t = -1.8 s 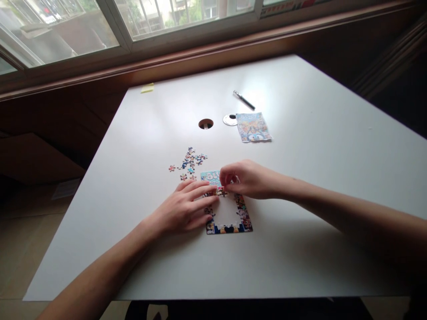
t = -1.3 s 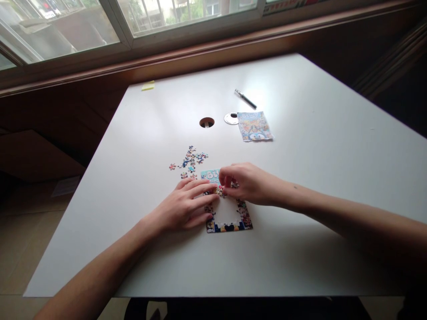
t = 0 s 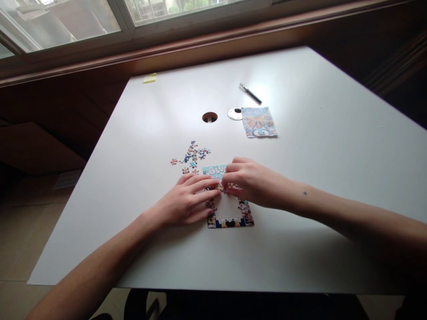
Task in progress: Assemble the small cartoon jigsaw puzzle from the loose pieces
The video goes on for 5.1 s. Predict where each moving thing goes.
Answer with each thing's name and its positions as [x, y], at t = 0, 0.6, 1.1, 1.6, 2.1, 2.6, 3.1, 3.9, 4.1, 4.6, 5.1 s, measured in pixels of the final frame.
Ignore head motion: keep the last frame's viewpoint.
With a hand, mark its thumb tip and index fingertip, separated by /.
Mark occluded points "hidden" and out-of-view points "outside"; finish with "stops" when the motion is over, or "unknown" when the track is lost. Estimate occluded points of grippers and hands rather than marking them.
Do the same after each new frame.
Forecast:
left hand: [209, 209]/[222, 194] [210, 209]/[221, 194] [209, 209]/[222, 194] [210, 209]/[221, 195] [205, 196]/[212, 180] [213, 213]/[213, 175] [216, 220]/[216, 175] [215, 224]/[214, 178] stops
right hand: [226, 189]/[231, 192] [226, 190]/[229, 195] [228, 189]/[231, 195] [242, 178]/[232, 183] [241, 189]/[243, 181] [248, 217]/[248, 190] [247, 217]/[243, 188] [247, 216]/[237, 185] [243, 212]/[228, 180] [246, 216]/[232, 181] [246, 216]/[231, 182]

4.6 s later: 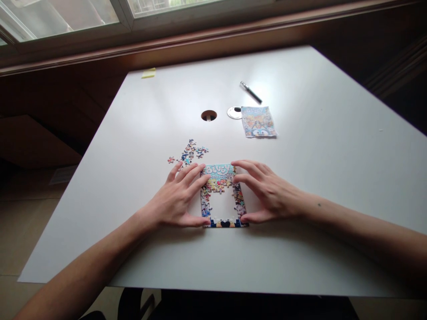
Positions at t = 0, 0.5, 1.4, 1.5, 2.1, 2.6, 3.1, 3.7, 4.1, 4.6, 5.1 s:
left hand: [209, 225]/[212, 178] [209, 222]/[213, 180] [170, 166]/[174, 168] [169, 165]/[174, 165] [174, 169]/[180, 170] [172, 171]/[173, 172] [165, 171]/[166, 173] [163, 171]/[162, 173] [165, 172]/[164, 174] [165, 174]/[164, 175] [169, 168]/[177, 158]
right hand: [242, 217]/[229, 181] [242, 217]/[228, 183] [249, 181]/[249, 180] [250, 181]/[252, 181] [252, 181]/[255, 184] stops

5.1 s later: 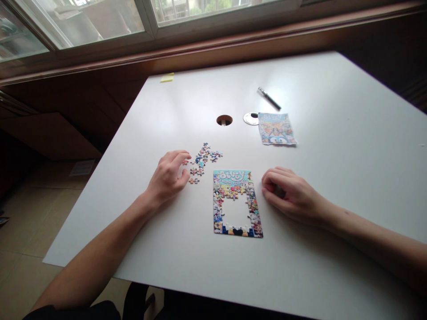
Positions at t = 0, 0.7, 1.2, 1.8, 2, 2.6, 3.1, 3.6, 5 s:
orange and tan jigsaw piece: [193, 181] [193, 181] [193, 181] [193, 181] [193, 181] [193, 181] [193, 181] [191, 184] [238, 204]
left hand: [184, 170]/[192, 161] [188, 173]/[199, 163] [199, 180]/[206, 162] [209, 185]/[215, 160] [209, 180]/[212, 157] [215, 174]/[216, 161] [184, 171]/[185, 165] [188, 187]/[193, 188] [233, 207]/[239, 206]
right hand: [267, 190]/[273, 194] [267, 190]/[274, 194] [267, 190]/[273, 195] [265, 190]/[275, 194] [266, 190]/[275, 194] [266, 190]/[275, 194] [267, 191]/[274, 194] [266, 192]/[276, 195] [246, 205]/[245, 205]

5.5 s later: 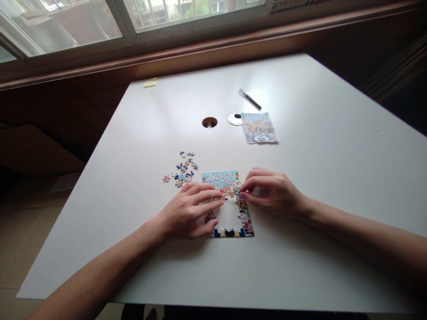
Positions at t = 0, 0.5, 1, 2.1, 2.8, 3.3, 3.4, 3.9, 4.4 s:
left hand: [213, 219]/[225, 204] [216, 227]/[227, 207] [216, 228]/[228, 209] [215, 228]/[227, 209] [215, 228]/[228, 210] [215, 228]/[228, 210] [215, 228]/[229, 210] [215, 228]/[227, 210] [208, 213]/[216, 199]
right hand: [243, 192]/[243, 195] [241, 193]/[241, 197] [241, 193]/[240, 197] [241, 194]/[238, 196] [242, 197]/[236, 199] [243, 196]/[234, 193] [242, 197]/[233, 194] [241, 198]/[229, 196] [244, 208]/[238, 189]

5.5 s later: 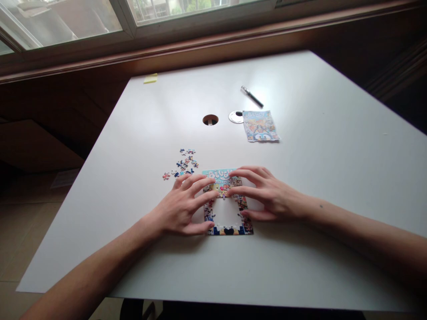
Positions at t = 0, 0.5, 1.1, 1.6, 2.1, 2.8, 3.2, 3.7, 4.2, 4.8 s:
left hand: [211, 223]/[221, 195] [210, 219]/[218, 193] [170, 168]/[175, 154] [164, 166]/[172, 156] [165, 165]/[173, 159] [166, 167]/[170, 163] [164, 167]/[169, 163] [157, 170]/[164, 169] [174, 184]/[172, 185] [176, 187]/[176, 190]
right hand: [244, 209]/[229, 193] [244, 207]/[231, 191] [250, 195]/[240, 179] [250, 193]/[241, 180] [250, 192]/[241, 180] [255, 186]/[255, 185] stops

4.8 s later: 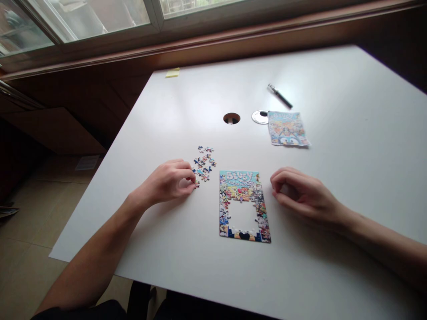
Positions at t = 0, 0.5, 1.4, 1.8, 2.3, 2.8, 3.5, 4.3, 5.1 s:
pink jigsaw piece: hidden hidden [189, 179] [196, 188] hidden hidden [197, 188] [197, 188] hidden
orange and dark blue jigsaw piece: [197, 185] [210, 193] stops
left hand: [192, 184]/[192, 186] [194, 179]/[197, 180] [186, 180]/[185, 182] [193, 187]/[195, 189] [197, 186]/[207, 183] [198, 190]/[208, 188] [186, 177]/[192, 177] [186, 178]/[190, 181] [206, 182]/[206, 179]

